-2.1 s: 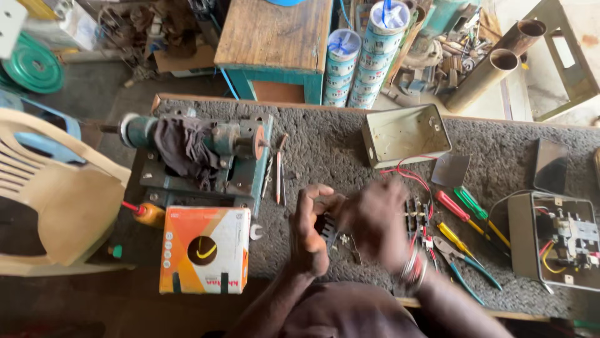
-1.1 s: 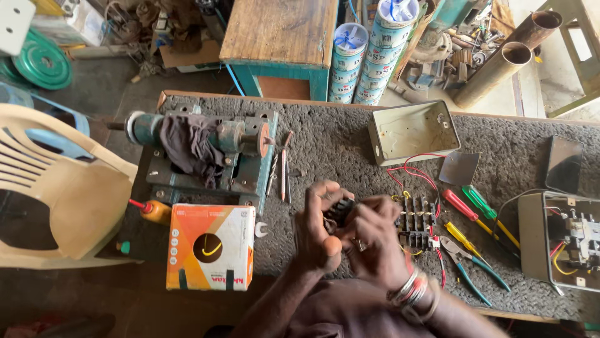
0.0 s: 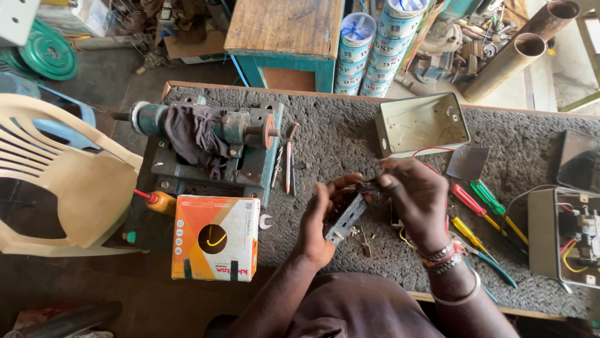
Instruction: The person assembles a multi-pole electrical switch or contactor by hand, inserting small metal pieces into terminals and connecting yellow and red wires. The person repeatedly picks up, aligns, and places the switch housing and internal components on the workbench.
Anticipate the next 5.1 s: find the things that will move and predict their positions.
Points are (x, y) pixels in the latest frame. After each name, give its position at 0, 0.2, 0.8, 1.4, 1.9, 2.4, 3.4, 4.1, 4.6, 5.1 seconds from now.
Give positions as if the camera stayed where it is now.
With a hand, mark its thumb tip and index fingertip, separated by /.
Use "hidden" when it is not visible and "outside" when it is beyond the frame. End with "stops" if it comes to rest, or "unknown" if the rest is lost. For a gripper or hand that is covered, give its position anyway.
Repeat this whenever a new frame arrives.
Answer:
black ribbed contactor cover: (346, 218) (342, 216) (345, 211) (354, 212) (347, 197) (356, 208) (366, 218) (360, 216) (346, 209) (356, 223)
small folded sandpaper piece: (371, 187) (370, 191) (367, 206) (364, 221) (384, 212) (368, 225) (384, 215) (386, 206) (364, 207) hidden
left hand: (317, 187)/(356, 182) (341, 194)/(355, 179) (340, 195)/(356, 184) (347, 190)/(367, 184) (337, 176)/(341, 164) (335, 185)/(350, 176) (345, 190)/(370, 192) (347, 193)/(361, 190) (324, 179)/(345, 179) (340, 187)/(352, 193)
right hand: (384, 180)/(384, 169) (363, 214)/(353, 193) (352, 229)/(348, 221) (365, 234)/(362, 226) (395, 223)/(396, 214) (363, 240)/(362, 231) (383, 226)/(384, 209) (394, 204)/(398, 202) (354, 246)/(367, 216) (379, 204)/(382, 201)

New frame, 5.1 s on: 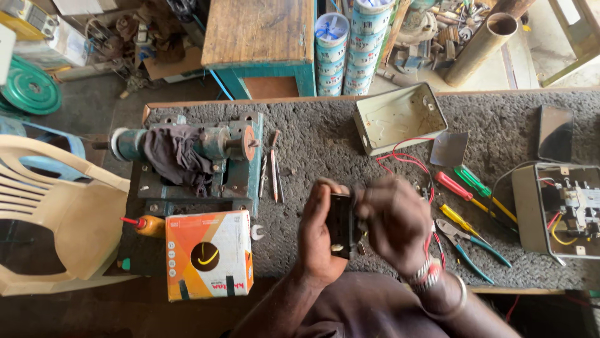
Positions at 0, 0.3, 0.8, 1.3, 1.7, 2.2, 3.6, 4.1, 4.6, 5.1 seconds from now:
black ribbed contactor cover: (341, 225) (349, 232) (331, 219) (329, 215) (327, 216) (321, 218) (341, 223) (356, 221) (331, 216) (320, 225)
small folded sandpaper piece: hidden hidden hidden hidden (351, 242) (366, 233) hidden (360, 187) hidden hidden
left hand: (321, 189)/(334, 194) (332, 193)/(345, 200) (312, 190)/(326, 194) (307, 182)/(323, 189) (303, 181)/(322, 193) (296, 182)/(318, 196) (340, 224)/(335, 225) (344, 217)/(344, 188) (319, 225)/(338, 185) (318, 214)/(333, 204)
right hand: (362, 203)/(363, 199) (367, 205)/(370, 204) (354, 255)/(352, 238) (353, 243)/(347, 238) (353, 264)/(361, 259) (381, 233)/(376, 222) (346, 235)/(344, 239) (365, 191)/(365, 187) (346, 201)/(347, 194) (327, 226)/(325, 224)

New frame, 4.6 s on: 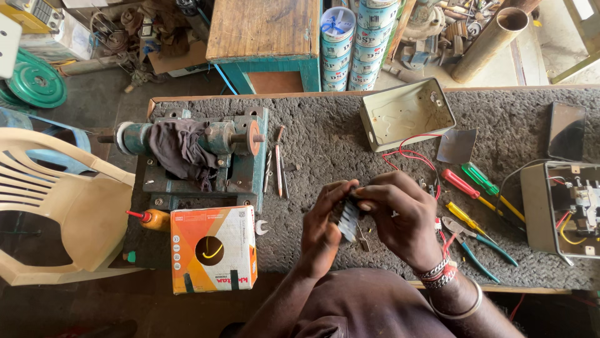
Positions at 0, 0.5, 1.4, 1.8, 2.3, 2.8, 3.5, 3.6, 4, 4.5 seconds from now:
black ribbed contactor cover: (346, 217) (333, 227) (350, 237) (342, 227) (340, 233) (322, 237) (322, 229) (324, 233) (323, 226) (324, 223)
left hand: (333, 226)/(353, 183) (331, 215)/(347, 204) (360, 205)/(364, 193) (339, 213)/(359, 185) (332, 222)/(347, 192) (318, 230)/(325, 192) (318, 223)/(313, 185) (331, 224)/(323, 187) (320, 225)/(316, 182) (315, 223)/(311, 181)
right hand: (362, 202)/(363, 194) (341, 227)/(340, 226) (356, 254)/(350, 252) (363, 233)/(353, 225) (354, 249)/(341, 239) (335, 237)/(342, 238) (336, 232)/(335, 235) (338, 237)/(333, 238) (335, 234)/(334, 234) (340, 216)/(343, 215)

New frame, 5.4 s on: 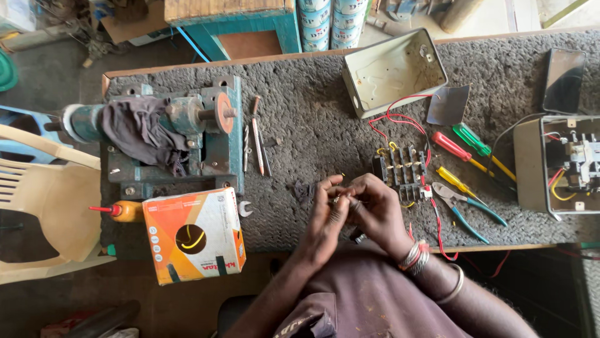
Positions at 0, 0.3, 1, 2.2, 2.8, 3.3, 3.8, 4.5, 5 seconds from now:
black ribbed contactor cover: (352, 225) (345, 225) (330, 212) (312, 202) (391, 225) (402, 169) (407, 169) (407, 168) (411, 166)
left hand: (342, 199)/(341, 179) (353, 246)/(346, 209) (315, 196)/(334, 180) (291, 174)/(312, 169) (374, 228)/(382, 205) (390, 183)/(391, 153) (390, 183)/(393, 161) (390, 178)/(392, 154) (393, 175)/(396, 150)
right hand: (339, 194)/(343, 190) (351, 192)/(353, 192) (352, 232)/(345, 230) (330, 227)/(328, 224) (397, 243)/(399, 213) (420, 178)/(414, 153) (426, 180)/(415, 154) (427, 175)/(418, 152) (429, 176)/(424, 152)

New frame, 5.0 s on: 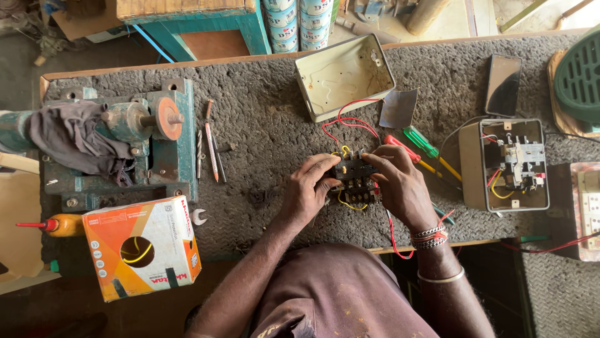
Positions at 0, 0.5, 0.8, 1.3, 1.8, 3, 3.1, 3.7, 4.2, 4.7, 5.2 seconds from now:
black ribbed contactor cover: (354, 169) (357, 169) (354, 171) (354, 172) (347, 175) (305, 157) (300, 154) (327, 145) (335, 152) stops
left hand: (339, 178)/(339, 154) (343, 183)/(341, 158) (338, 185)/(337, 161) (338, 184)/(336, 162) (343, 193)/(336, 162) (306, 170)/(299, 141) (302, 168)/(295, 139) (310, 158)/(303, 134) (317, 162)/(312, 136) stops
right hand: (372, 179)/(365, 155) (375, 179)/(366, 155) (372, 180)/(365, 157) (372, 179)/(365, 161) (355, 187)/(349, 160) (309, 161)/(299, 142) (305, 162)/(296, 141) (348, 160)/(351, 131) (355, 162)/(357, 140) stops

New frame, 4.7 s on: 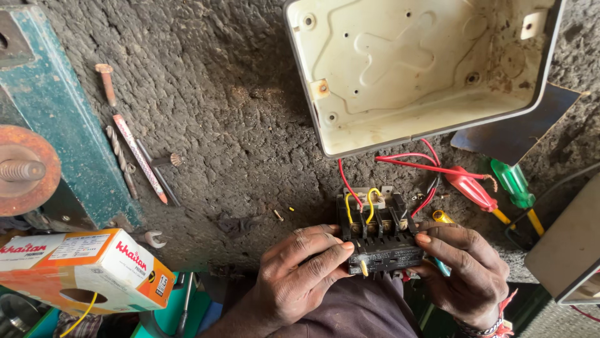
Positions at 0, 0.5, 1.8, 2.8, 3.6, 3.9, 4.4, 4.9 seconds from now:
black ribbed contactor cover: (384, 256) (381, 254) (381, 258) (382, 251) (384, 252) (381, 250) (384, 302) outside
left hand: (354, 272)/(350, 244) (349, 264)/(346, 239) (345, 271)/(344, 242) (346, 262)/(343, 235) (348, 264)/(346, 236) (346, 260)/(344, 233) (357, 310)/(350, 275) outside/(342, 318)
right hand: (406, 262)/(424, 234) (405, 259)/(421, 234) (401, 265)/(421, 238) (404, 254)/(424, 228) (410, 248)/(430, 232) (399, 253)/(424, 232) (378, 331)/(421, 306) outside

